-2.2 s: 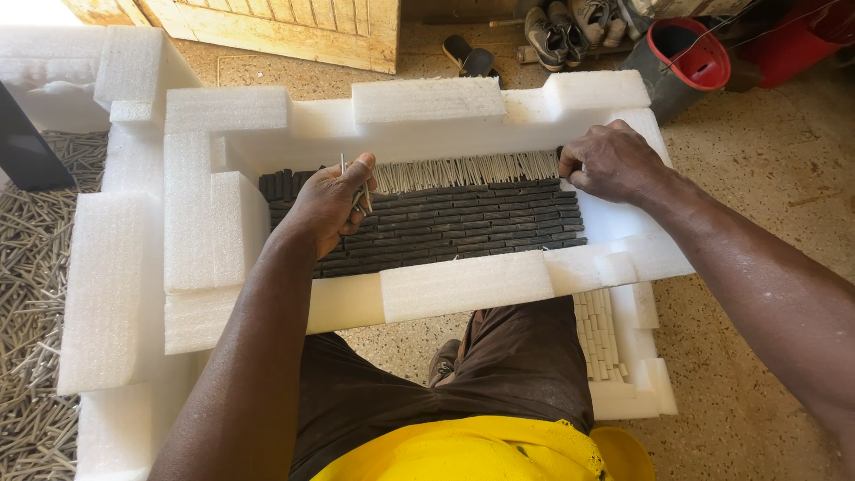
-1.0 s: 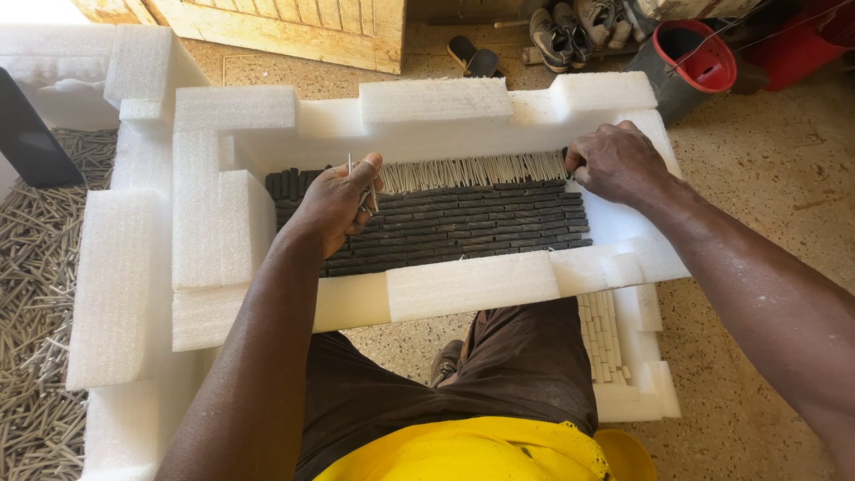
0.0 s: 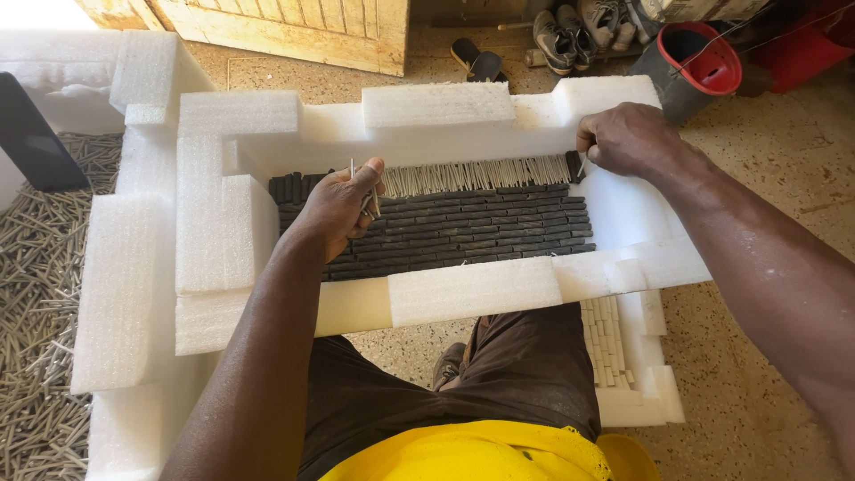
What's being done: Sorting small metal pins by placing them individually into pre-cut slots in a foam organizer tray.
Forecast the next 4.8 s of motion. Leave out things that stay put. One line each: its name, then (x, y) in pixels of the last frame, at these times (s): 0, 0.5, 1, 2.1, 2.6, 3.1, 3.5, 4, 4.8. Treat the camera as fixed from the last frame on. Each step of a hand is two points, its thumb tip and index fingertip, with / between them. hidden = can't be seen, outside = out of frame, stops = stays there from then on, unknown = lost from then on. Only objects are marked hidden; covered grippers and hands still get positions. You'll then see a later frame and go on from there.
small metal pin: hidden hidden hidden hidden (394, 197) (537, 180) hidden hidden hidden
right hand: (591, 152)/(585, 157) (585, 157)/(580, 165) (583, 155)/(576, 169) (479, 170)/(477, 162) (407, 210)/(407, 207) (544, 176)/(551, 175) (502, 174)/(510, 171) (454, 175)/(459, 176) (454, 172)/(463, 178)

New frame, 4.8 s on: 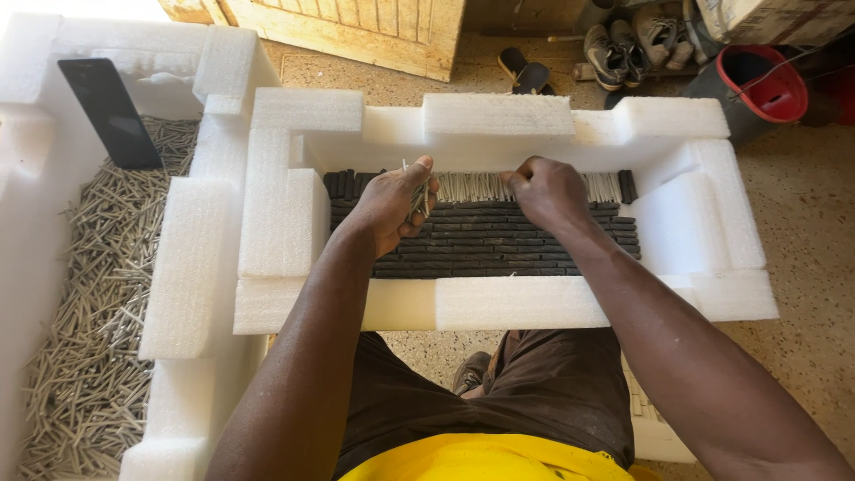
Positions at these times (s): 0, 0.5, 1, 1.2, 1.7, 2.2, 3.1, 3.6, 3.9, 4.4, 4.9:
small metal pin: hidden hidden hidden (436, 191) (445, 192) (503, 182) (517, 177) hidden hidden hidden hidden
right hand: (505, 182)/(513, 189) (436, 184)/(439, 181) (440, 202)/(441, 196) (440, 199)/(445, 197) (455, 201)/(455, 194) (508, 191)/(511, 187) (516, 186)/(529, 180) (523, 185)/(539, 183) (524, 177)/(537, 184) (508, 166)/(509, 169) (448, 186)/(445, 177)

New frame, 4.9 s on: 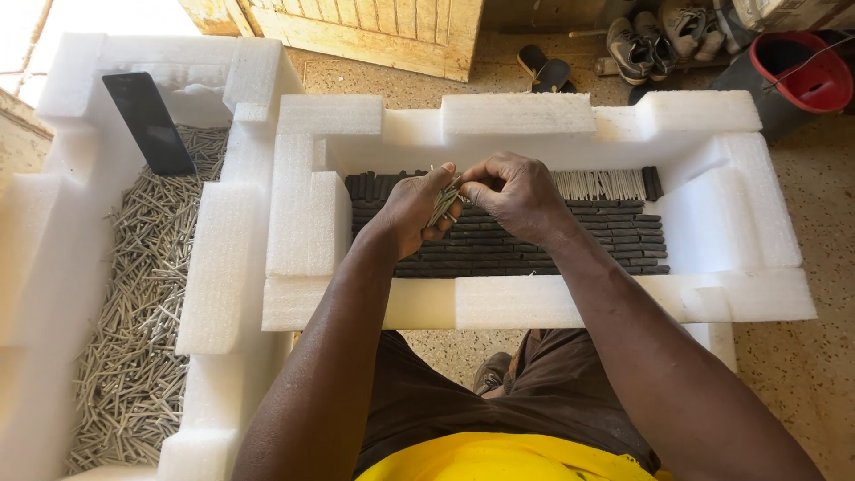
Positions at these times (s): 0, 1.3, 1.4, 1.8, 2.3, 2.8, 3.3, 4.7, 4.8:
small metal pin: hidden hidden hidden (468, 196) (563, 186) (554, 180) hidden hidden hidden
right hand: (466, 187)/(464, 178) (465, 190)/(463, 182) (467, 195)/(463, 185) (485, 194)/(486, 196) (572, 199)/(575, 202) (551, 188)/(567, 191) (550, 188)/(557, 190) (551, 181)/(566, 183) (561, 186)/(571, 189)

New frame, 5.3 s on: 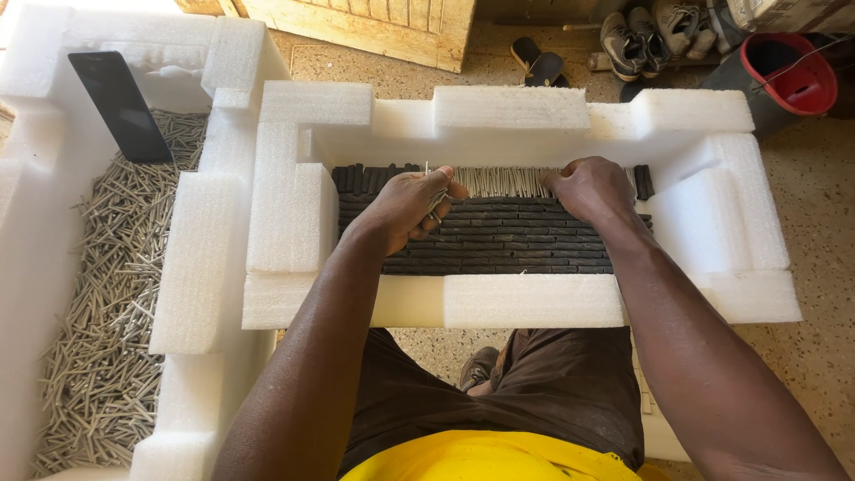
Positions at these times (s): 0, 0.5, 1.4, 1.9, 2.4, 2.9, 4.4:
small metal pin: hidden hidden (450, 201) (469, 173) (468, 187) (579, 160) hidden
left hand: (444, 168)/(460, 193) (454, 173)/(468, 198) (479, 228)/(474, 219) (456, 174)/(467, 194) (458, 178)/(467, 202) (452, 176)/(460, 202) (448, 175)/(459, 201)
right hand: (547, 173)/(560, 181) (487, 145)/(480, 147) (460, 200)/(453, 193) (486, 179)/(479, 173) (474, 195)/(469, 188) (579, 171)/(584, 176) (567, 177)/(573, 182)

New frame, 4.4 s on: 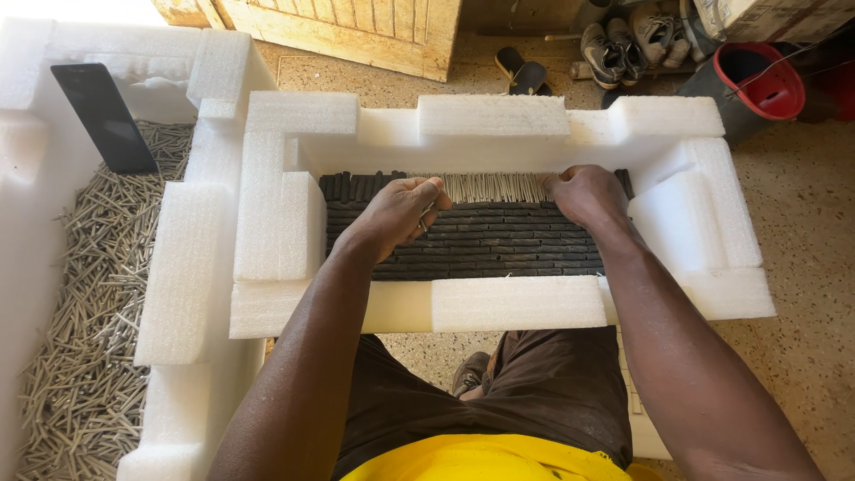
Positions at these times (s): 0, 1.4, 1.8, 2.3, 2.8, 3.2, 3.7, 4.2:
bunch of small metal pins: (426, 215) (426, 216) (426, 217) (431, 210) (431, 213) (430, 223) (453, 217) (456, 211)
small metal pin: hidden hidden hidden (444, 199) (452, 194) (455, 196) (464, 213) (578, 177)
left hand: (434, 180)/(445, 205) (428, 151)/(457, 209) (431, 152)/(451, 210) (437, 158)/(450, 214) (443, 178)/(451, 206) (449, 184)/(455, 210) (465, 191)/(453, 222) (466, 189)/(447, 216)
right hand: (550, 181)/(556, 186) (448, 200)/(447, 197) (440, 204)/(436, 201) (455, 197)/(450, 200) (471, 195)/(465, 189) (463, 188)/(458, 195) (471, 217)/(467, 220) (580, 180)/(582, 192)

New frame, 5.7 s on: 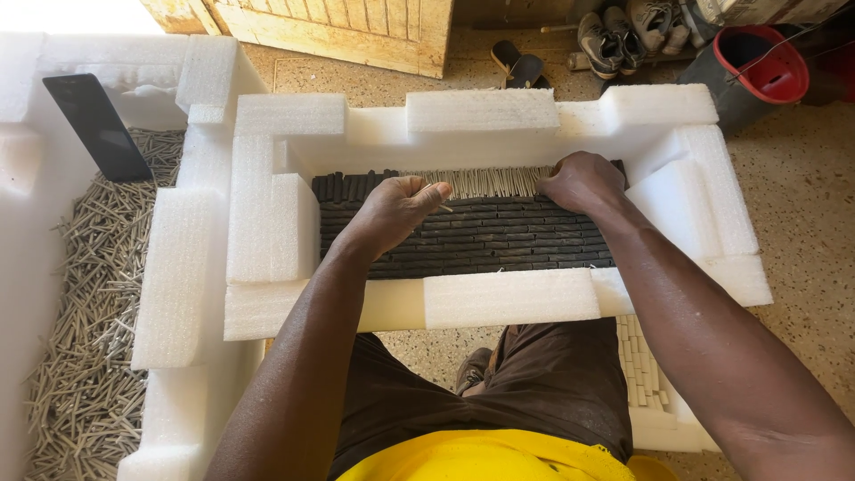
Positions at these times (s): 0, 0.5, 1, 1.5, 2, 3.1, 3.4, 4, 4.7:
bunch of small metal pins: (442, 207) (442, 206) (442, 206) (441, 206) (441, 205) (409, 209) stops
left hand: (443, 187)/(433, 213) (444, 183)/(434, 211) (441, 184)/(432, 211) (439, 184)/(431, 210) (443, 180)/(435, 209) (409, 172)/(422, 189) (410, 173)/(423, 190) (407, 170)/(418, 186) (415, 170)/(424, 187)
right hand: (540, 181)/(558, 186) (531, 169)/(551, 175) (534, 185)/(551, 179) (536, 183)/(550, 181) (499, 178)/(507, 178) (415, 217)/(416, 209) (414, 214)/(417, 209) (419, 216)/(414, 208) (430, 214)/(430, 202)

